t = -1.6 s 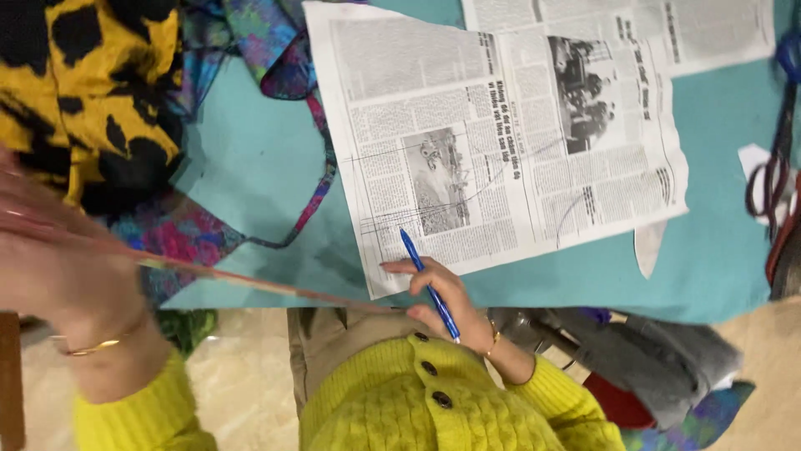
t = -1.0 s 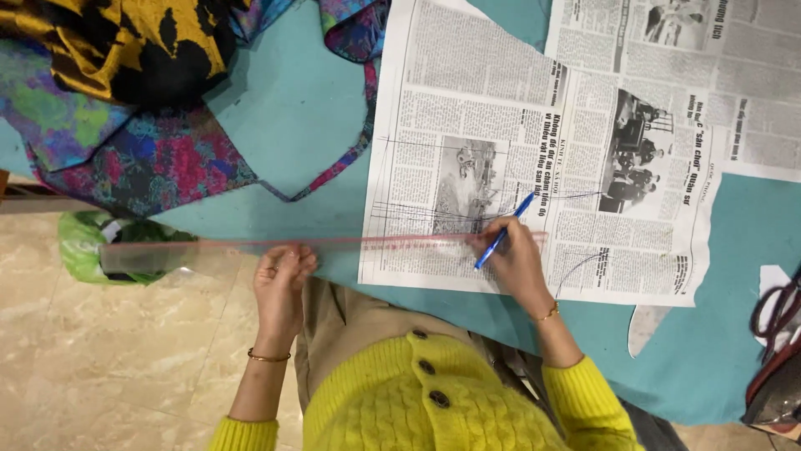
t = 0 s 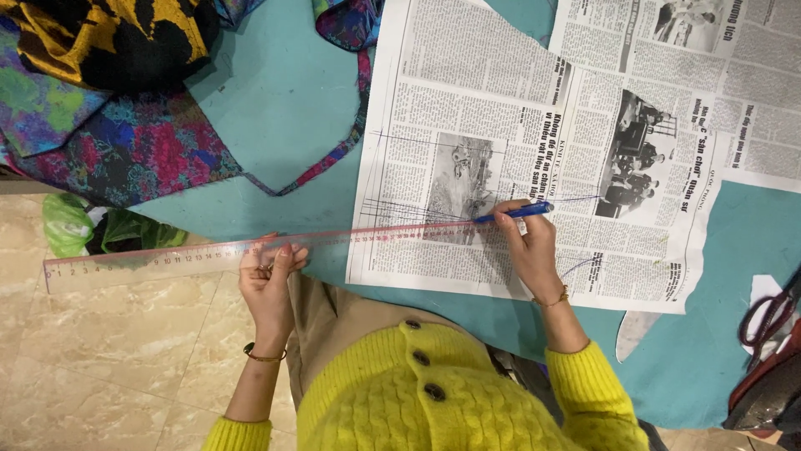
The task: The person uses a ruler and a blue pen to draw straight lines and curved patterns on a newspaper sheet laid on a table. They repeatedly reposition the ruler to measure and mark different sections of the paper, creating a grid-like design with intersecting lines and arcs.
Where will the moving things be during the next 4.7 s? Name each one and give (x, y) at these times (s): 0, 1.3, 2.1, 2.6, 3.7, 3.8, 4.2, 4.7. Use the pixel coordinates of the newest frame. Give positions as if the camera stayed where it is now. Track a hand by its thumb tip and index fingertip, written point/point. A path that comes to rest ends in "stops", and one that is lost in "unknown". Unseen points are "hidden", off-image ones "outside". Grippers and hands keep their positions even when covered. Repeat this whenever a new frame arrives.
clear ruler with red markings: (298, 251) (264, 179) (257, 181) (271, 187) (278, 198) (277, 199) (283, 203) (291, 244)
blue pen: (514, 213) (514, 230) (493, 225) (486, 222) (448, 212) (451, 211) (434, 202) (517, 214)
left hand: (285, 249)/(275, 237) (274, 178)/(259, 170) (276, 178)/(265, 179) (276, 182)/(267, 184) (276, 193)/(268, 194) (276, 194)/(268, 194) (273, 197)/(268, 193) (267, 242)/(257, 239)
right hand: (501, 212)/(496, 214) (499, 223)/(503, 222) (473, 220)/(476, 218) (464, 218)/(467, 216) (429, 212)/(434, 211) (430, 211)/(434, 210) (413, 203)/(415, 202) (497, 208)/(498, 211)

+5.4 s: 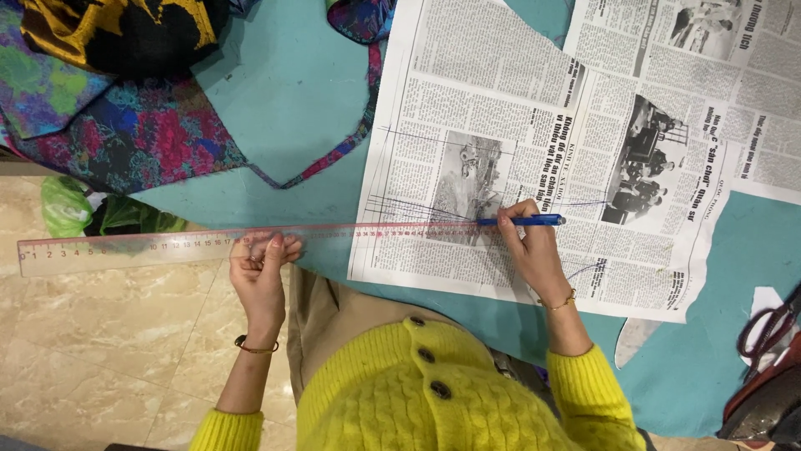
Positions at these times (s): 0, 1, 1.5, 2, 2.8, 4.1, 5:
clear ruler with red markings: (285, 242) (282, 226) (285, 224) (290, 220) (374, 245) (370, 240) (393, 244)
blue pen: (522, 220) (477, 223) (440, 221) (402, 227) (436, 292) (397, 319) (427, 314)
left hand: (277, 237)/(264, 239) (275, 217)/(267, 217) (276, 213)/(267, 212) (276, 212)/(268, 211) (370, 240)/(372, 232) (382, 187)/(384, 182) (414, 148)/(416, 147)
right hand: (500, 218)/(503, 219) (459, 225)/(462, 224) (420, 222)/(423, 223) (382, 229)/(379, 224) (416, 290)/(428, 292) (396, 312)/(404, 323) (423, 306)/(431, 315)

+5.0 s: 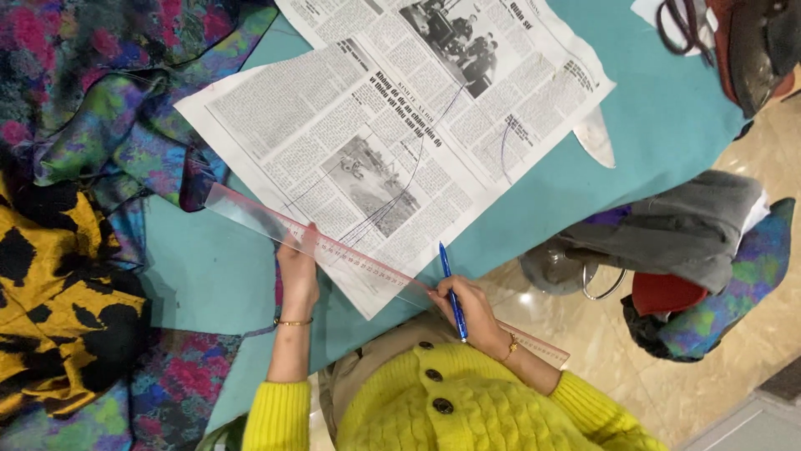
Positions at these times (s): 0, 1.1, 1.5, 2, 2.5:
clear ruler with red markings: (382, 278) (558, 65) (552, 70) stops
blue pen: (453, 292) (593, 57) stops
newspaper sheet with drawn pattern lines: (407, 119) (370, 88) (372, 81) (369, 73) (370, 83)
large scissors with dark red handles: (682, 19) (682, 19) (682, 19) outside outside
left hand: (309, 220)/(312, 216) (419, 224)/(428, 218) (414, 223)/(413, 223) (356, 227)/(355, 223) (369, 237)/(369, 230)
right hand: (431, 295)/(440, 295) (590, 58)/(586, 49) (645, 35)/(636, 9) (675, 37)/(699, 9) (655, 45)/(675, 21)

